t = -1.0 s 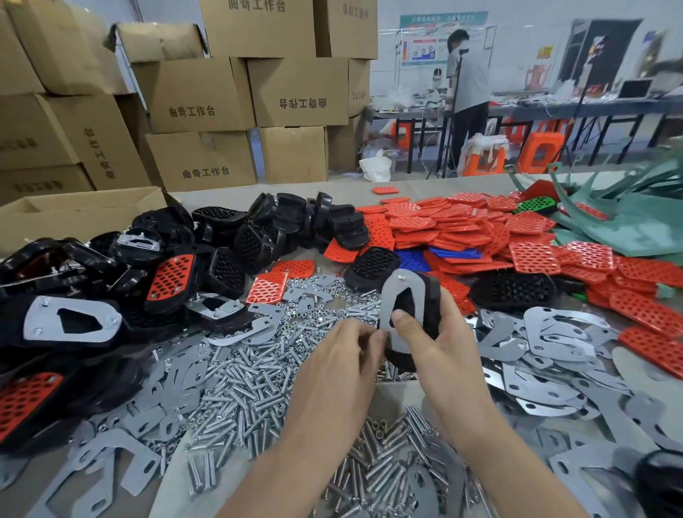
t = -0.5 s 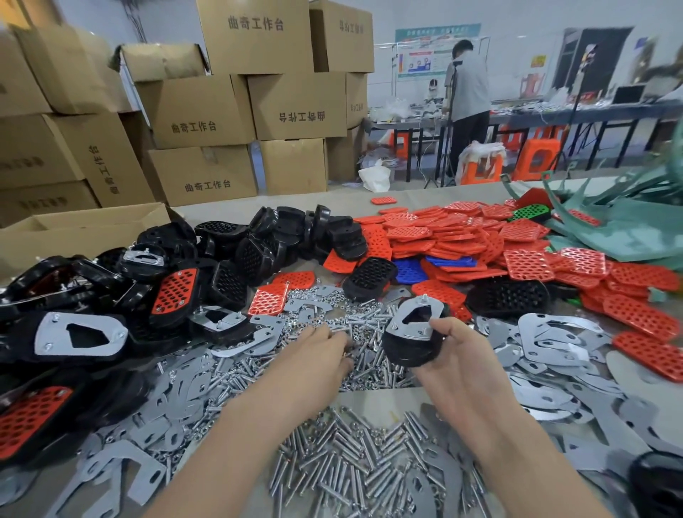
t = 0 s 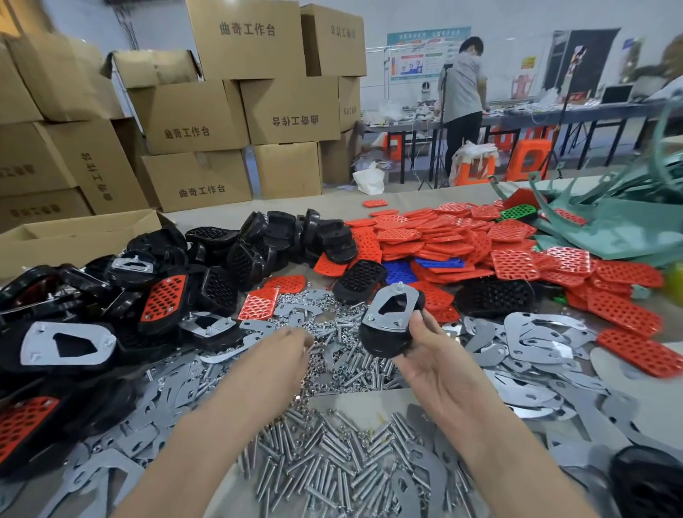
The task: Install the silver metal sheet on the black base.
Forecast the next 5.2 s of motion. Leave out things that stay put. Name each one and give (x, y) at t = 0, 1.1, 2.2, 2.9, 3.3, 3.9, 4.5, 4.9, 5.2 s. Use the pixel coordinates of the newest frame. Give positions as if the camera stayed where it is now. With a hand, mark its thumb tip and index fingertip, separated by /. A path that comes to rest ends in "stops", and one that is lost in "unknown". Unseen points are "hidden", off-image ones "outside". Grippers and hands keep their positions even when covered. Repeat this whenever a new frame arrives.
black base with silver metal plate: (391, 319) (379, 310) (365, 313) stops
left hand: (308, 346)/(314, 334) (331, 327)/(340, 314) (351, 341)/(360, 338) (352, 347)/(347, 342) (351, 347)/(346, 345) (348, 342)/(359, 336) (352, 343)/(347, 339) stops
right hand: (405, 315)/(396, 299) (378, 327)/(377, 306) (353, 346)/(392, 309) (356, 337)/(380, 309) (357, 339)/(374, 305) (356, 337)/(379, 314) stops

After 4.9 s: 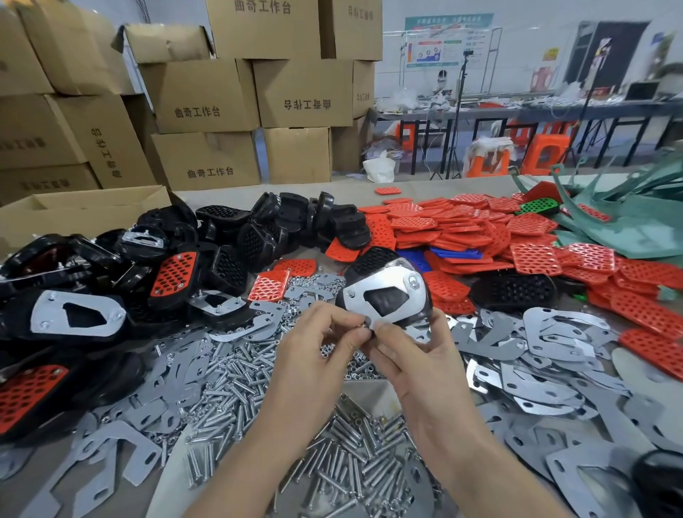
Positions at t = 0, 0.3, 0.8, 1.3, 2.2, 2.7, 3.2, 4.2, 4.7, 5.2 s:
black base with silver metal plate: (385, 297) (384, 296) (383, 297) (387, 297) (355, 316) (296, 334) (265, 360) (243, 369) (234, 373) (212, 366)
left hand: (363, 330)/(366, 325) (366, 330)/(361, 327) (366, 330)/(362, 327) (370, 335)/(376, 308) (320, 334)/(344, 332) (237, 355)/(293, 361) (204, 382)/(230, 357) (184, 368)/(240, 396) (163, 369)/(213, 389) (157, 366)/(206, 410)
right hand: (373, 325)/(390, 302) (372, 323)/(392, 301) (372, 325)/(391, 302) (372, 325)/(396, 301) (339, 348)/(352, 318) (273, 377)/(303, 330) (274, 360)/(265, 355) (251, 365)/(241, 367) (241, 367)/(230, 367) (219, 360)/(214, 369)

